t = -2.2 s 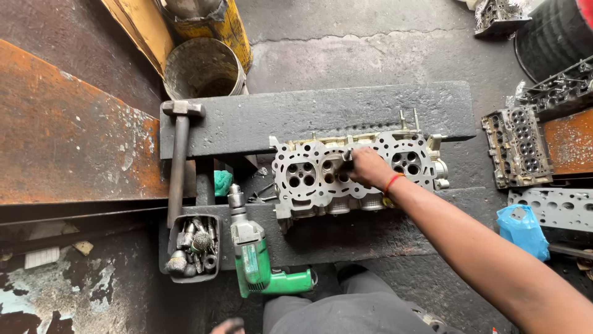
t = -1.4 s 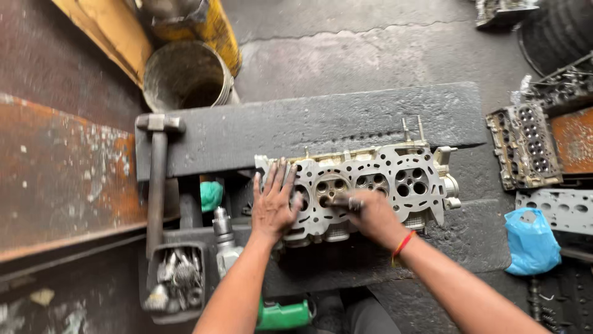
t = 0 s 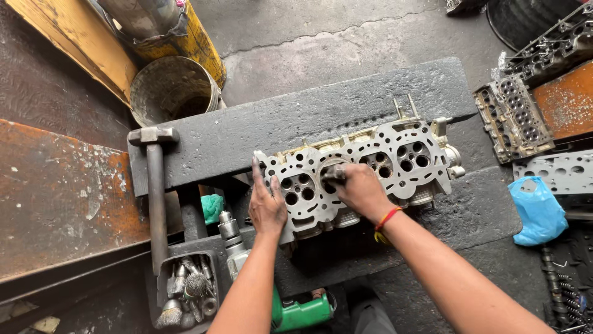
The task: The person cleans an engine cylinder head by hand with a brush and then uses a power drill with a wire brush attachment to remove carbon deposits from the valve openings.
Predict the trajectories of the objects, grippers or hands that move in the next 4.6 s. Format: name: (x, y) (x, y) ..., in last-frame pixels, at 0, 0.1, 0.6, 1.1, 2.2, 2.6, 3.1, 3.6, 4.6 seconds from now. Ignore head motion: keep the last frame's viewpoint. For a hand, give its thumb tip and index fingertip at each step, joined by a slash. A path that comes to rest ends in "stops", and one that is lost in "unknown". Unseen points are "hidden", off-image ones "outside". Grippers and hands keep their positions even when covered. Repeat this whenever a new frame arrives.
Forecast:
flat metal hand scraper: (335, 173) (336, 178) (348, 167) (344, 156) (370, 143) (366, 166) (360, 162) (344, 185) (387, 166)
left hand: (275, 177)/(252, 158) (276, 173)/(250, 157) (312, 236)/(266, 172) (314, 230)/(267, 171) (311, 228)/(266, 169) (303, 225)/(267, 168) (305, 226)/(265, 171) (307, 228)/(268, 172) (291, 210)/(272, 173)
right hand: (329, 181)/(328, 176) (332, 187)/(334, 180) (339, 177)/(340, 171) (347, 169)/(346, 163) (371, 154)/(378, 148) (351, 171)/(358, 170) (347, 176)/(356, 171) (339, 192)/(345, 184) (385, 167)/(377, 161)

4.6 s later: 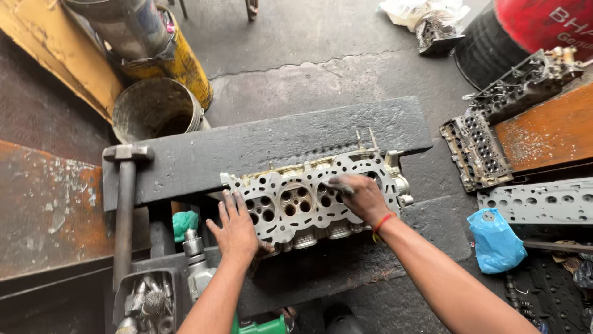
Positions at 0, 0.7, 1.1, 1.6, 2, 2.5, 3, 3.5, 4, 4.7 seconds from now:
flat metal hand scraper: (339, 186) (338, 183) (341, 187) (343, 179) (343, 177) (332, 173) (342, 175) (333, 186) (352, 178) (349, 169)
left hand: (251, 227)/(234, 191) (250, 227)/(230, 193) (244, 217)/(232, 190) (248, 220)/(234, 189) (260, 232)/(234, 190) (248, 223)/(232, 188) (265, 237)/(233, 189) (246, 225)/(229, 192) (248, 229)/(228, 190) (255, 235)/(230, 194)
right hand: (337, 187)/(329, 182) (338, 190)/(330, 180) (348, 183)/(333, 183) (342, 184)/(347, 178) (329, 184)/(343, 190) (325, 183)/(332, 179) (329, 186)/(344, 191) (321, 193)/(337, 197) (345, 188)/(344, 181) (353, 174)/(346, 172)

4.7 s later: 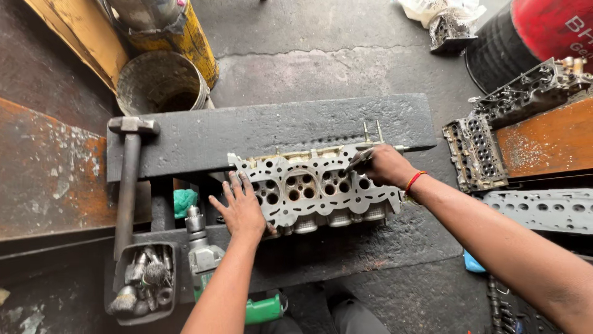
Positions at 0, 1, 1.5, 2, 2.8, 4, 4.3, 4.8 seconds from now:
flat metal hand scraper: (359, 161) (351, 180) (356, 172) (363, 172) (354, 168) (360, 186) (356, 179) (346, 195)
left hand: (261, 216)/(240, 173) (260, 213)/(239, 173) (272, 230)/(238, 177) (253, 206)/(241, 172) (253, 210)/(239, 172) (269, 227)/(239, 174) (260, 223)/(237, 175) (263, 222)/(239, 173)
right hand: (363, 166)/(356, 164) (351, 190)/(343, 184) (344, 175)/(344, 167) (348, 178)/(365, 190) (347, 177)/(360, 178) (353, 193)/(347, 178) (350, 186)/(349, 178) (348, 190)/(338, 183)

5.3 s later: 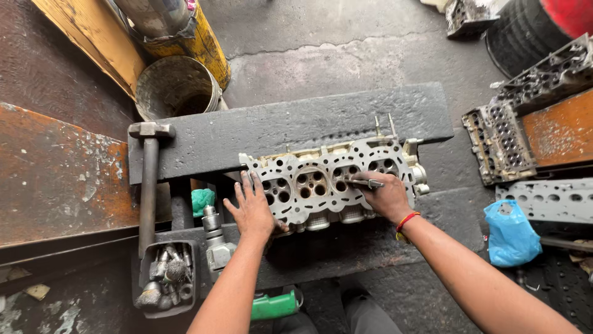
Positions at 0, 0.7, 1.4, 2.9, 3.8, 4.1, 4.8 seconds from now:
flat metal hand scraper: (365, 183) (347, 176) (406, 168) (403, 177) (399, 161) (404, 160) (395, 171)
left hand: (278, 221)/(251, 173) (283, 226)/(252, 175) (285, 229)/(250, 173) (269, 216)/(252, 180) (267, 211)/(254, 172) (266, 209)/(252, 171) (275, 222)/(252, 175)
right hand: (360, 185)/(356, 174) (349, 185)/(355, 178) (397, 171)/(397, 164) (399, 178)/(395, 171) (397, 168)/(391, 161) (397, 167)/(393, 163) (380, 178)/(388, 186)

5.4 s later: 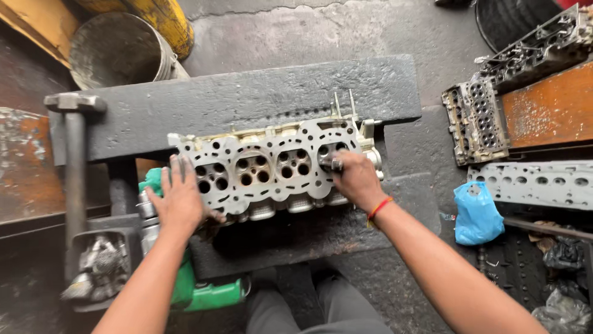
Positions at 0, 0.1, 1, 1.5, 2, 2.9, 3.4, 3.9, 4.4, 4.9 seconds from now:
flat metal hand scraper: (331, 163) (336, 151) (334, 164) (330, 158) (330, 161) (330, 154) (353, 144) (351, 138) (358, 150) (354, 157)
left hand: (214, 214)/(182, 158) (217, 208)/(182, 154) (222, 224)/(182, 160) (221, 224)/(181, 158) (219, 221)/(179, 159) (198, 202)/(182, 155) (215, 213)/(182, 155) (221, 220)/(182, 155) stops
right hand: (332, 170)/(330, 157) (332, 157)/(326, 147) (328, 170)/(327, 160) (327, 160)/(323, 151) (332, 160)/(324, 153) (327, 158)/(326, 152) (347, 151)/(340, 145) (348, 150)/(343, 142) (351, 154)/(346, 143) (345, 164)/(341, 156)

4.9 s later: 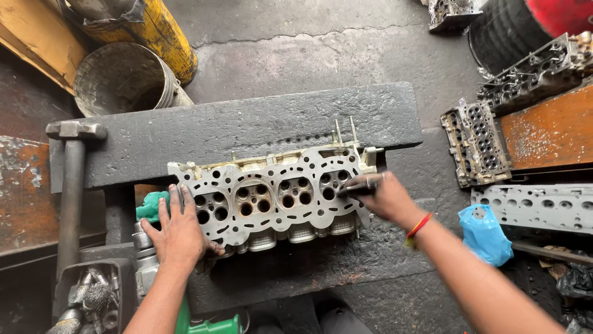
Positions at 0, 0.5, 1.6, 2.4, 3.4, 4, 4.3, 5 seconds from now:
flat metal hand scraper: (359, 188) (352, 181) (271, 206) (244, 207) (205, 232) (203, 225) (204, 229) (217, 220)
left hand: (219, 252)/(181, 186) (212, 250)/(182, 190) (222, 260)/(169, 200) (222, 257)/(167, 200) (213, 256)/(166, 211) (214, 260)/(166, 211) stops
right hand: (350, 195)/(346, 187) (349, 196)/(345, 188) (264, 209)/(255, 197) (236, 214)/(236, 208) (206, 228)/(197, 212) (205, 224)/(192, 211) (210, 232)/(191, 215) (213, 220)/(208, 216)

